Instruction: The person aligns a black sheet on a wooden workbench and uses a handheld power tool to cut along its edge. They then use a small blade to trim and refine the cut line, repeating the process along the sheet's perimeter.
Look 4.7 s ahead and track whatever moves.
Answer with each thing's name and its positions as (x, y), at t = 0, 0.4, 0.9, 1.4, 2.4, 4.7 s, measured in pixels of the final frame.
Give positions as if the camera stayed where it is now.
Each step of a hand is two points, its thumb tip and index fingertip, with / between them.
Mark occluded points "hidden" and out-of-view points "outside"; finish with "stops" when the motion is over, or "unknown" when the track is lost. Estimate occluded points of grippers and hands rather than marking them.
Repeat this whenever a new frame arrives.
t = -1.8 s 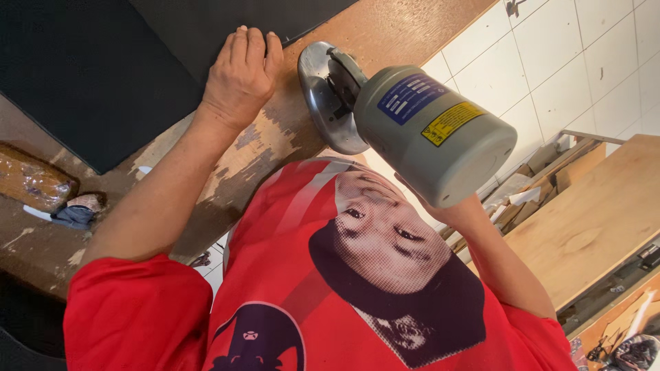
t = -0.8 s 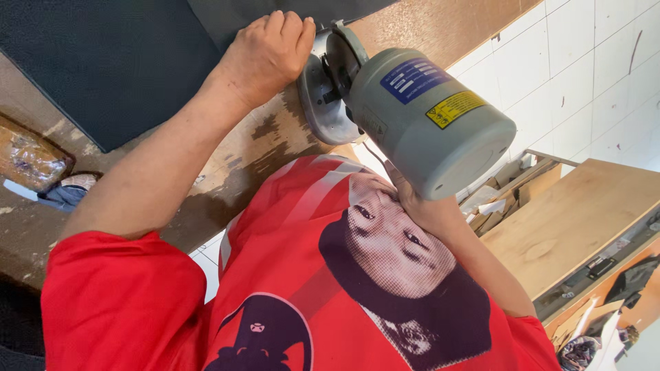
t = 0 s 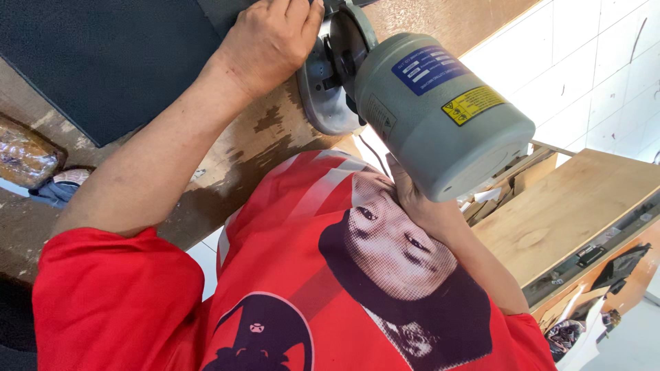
left hand: (302, 23)/outside (297, 23)/outside (297, 17)/(310, 1) (298, 17)/(307, 9) (298, 20)/(310, 16) (300, 15)/(296, 30)

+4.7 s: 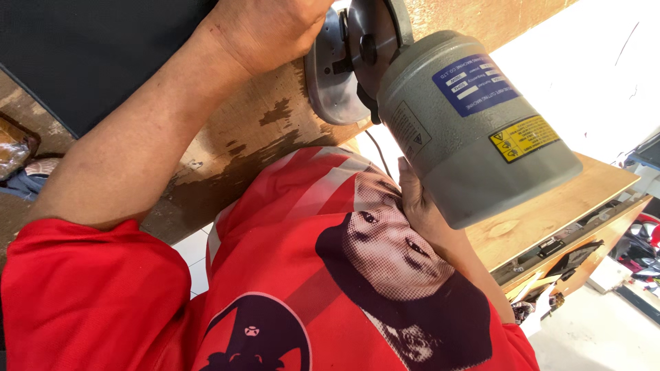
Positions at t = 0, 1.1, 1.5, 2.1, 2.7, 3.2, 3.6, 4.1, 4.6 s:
grey electric rotary fabric cutter: (441, 101) (449, 119) (474, 116) (443, 119) (443, 115) (438, 112) (436, 111) (435, 103) (438, 101)
left hand: outside/(308, 13) (296, 2)/outside (282, 44)/(294, 17) (328, 16)/outside (325, 21)/(325, 7) (331, 15)/(322, 11) (330, 19)/outside (327, 11)/outside (329, 11)/outside
right hand: (404, 162)/(407, 153) (425, 170)/(424, 167) (450, 163)/(450, 162) (438, 178)/(434, 168) (438, 180)/(433, 170) (433, 178)/(430, 170) (428, 177)/(423, 166) (413, 163)/(410, 151) (411, 156)/(410, 145)

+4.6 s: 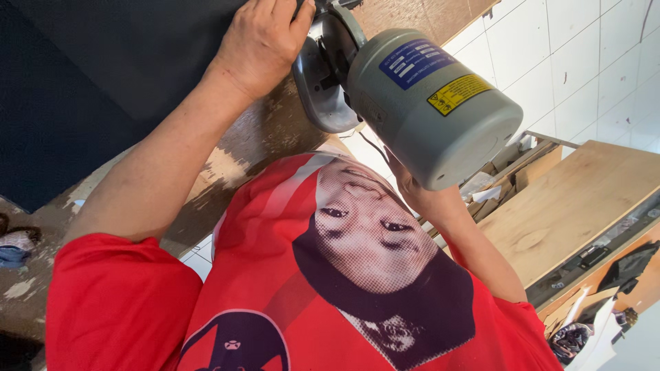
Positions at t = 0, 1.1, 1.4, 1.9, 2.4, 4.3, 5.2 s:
grey electric rotary fabric cutter: (404, 91) (407, 89) (407, 88) (410, 90) (411, 89) (413, 88) (419, 101)
left hand: (290, 25)/(302, 6) (291, 26)/(306, 10) (286, 24)/(303, 12) (285, 26)/(302, 19) (296, 24)/(304, 21) (290, 27)/(296, 29) (283, 29)/(293, 24)
right hand: (389, 148)/(386, 137) (389, 145)/(389, 142) (390, 145)/(390, 142) (392, 146)/(392, 145) (392, 148)/(393, 146) (392, 147)/(394, 149) (406, 151)/(402, 148)

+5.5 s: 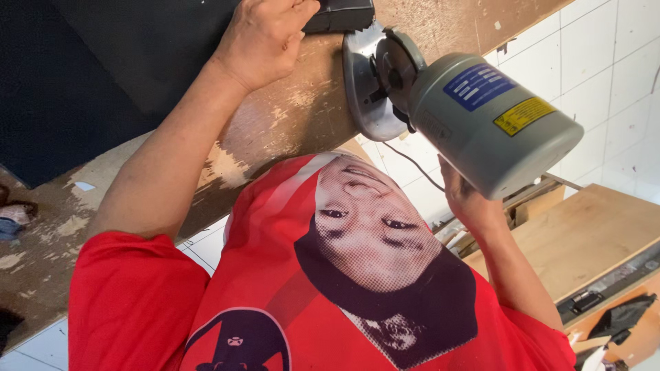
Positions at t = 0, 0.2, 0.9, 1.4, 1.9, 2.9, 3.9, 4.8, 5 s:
grey electric rotary fabric cutter: (459, 108) (477, 104) (518, 89) (518, 91) (529, 93) (495, 39) (502, 36) stops
left hand: (291, 30)/(311, 12) (289, 58)/(305, 40) (314, 81)/(308, 74) (313, 75)/(307, 76) (321, 81)/(312, 78) (228, 81)/(199, 41) (249, 98)/(239, 86) (247, 73)/(254, 59) (243, 73)/(247, 59)
right hand: (443, 152)/(443, 149) (461, 144)/(464, 140) (479, 116)/(487, 110) (473, 122)/(478, 115) (479, 134)/(482, 103) (496, 34)/(500, 20) (366, 77)/(381, 48) (281, 107)/(278, 71) (282, 108)/(279, 71)

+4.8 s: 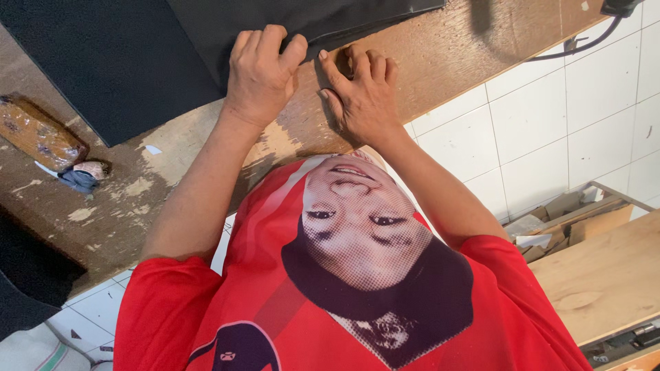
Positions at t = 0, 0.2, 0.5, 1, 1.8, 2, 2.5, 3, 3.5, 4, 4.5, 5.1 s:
small awl with blue cloth-wrapped handle: (82, 176) (82, 176) (82, 176) (82, 176) (82, 176) (82, 176) (82, 176) (82, 176) (82, 176) (117, 222) (123, 227) (287, 182)
left hand: (290, 56)/(299, 41) (286, 56)/(291, 41) (286, 79)/(282, 54) (290, 59)/(286, 49) (292, 59)/(288, 48) (293, 58)/(287, 49) (272, 113)/(263, 80) unknown
right hand: (323, 93)/(322, 54) (324, 94)/(323, 54) (317, 97)/(318, 59) (324, 94)/(324, 54) (325, 95)/(322, 56) (324, 92)/(322, 56) (317, 104)/(326, 67) (340, 102)/(354, 71) (345, 104)/(349, 79) (338, 99)/(341, 79) (343, 121)/(345, 99) (296, 208)/(278, 163)

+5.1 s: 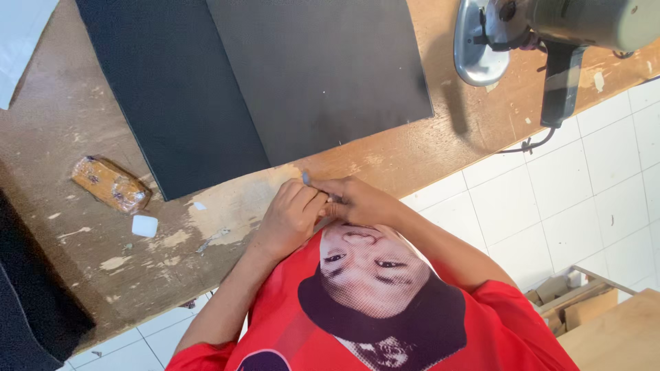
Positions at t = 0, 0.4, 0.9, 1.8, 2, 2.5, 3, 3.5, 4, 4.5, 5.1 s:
small awl with blue cloth-wrapped handle: (318, 190) (370, 166) (355, 113) (349, 98) (349, 98) (343, 94) (337, 82) (347, 69) (340, 85) (343, 85) (351, 83)
left hand: (322, 211)/(324, 196) (319, 157)/(313, 126) (331, 120)/(309, 80) (331, 115)/(321, 91) (331, 115)/(322, 91) (331, 114)/(321, 90) (304, 74)/(304, 50) (330, 39)/outside (329, 49)/(323, 2) (334, 52)/(330, 4) (335, 50)/(330, 2)
right hand: (323, 213)/(309, 179) (370, 168)/(370, 165) (351, 117)/(354, 111) (343, 102)/(341, 93) (344, 101)/(342, 94) (345, 96)/(342, 91) (350, 87)/(351, 87) (356, 77)/(352, 80) (356, 96)/(357, 97) (368, 104)/(364, 95) (361, 87)/(362, 95)

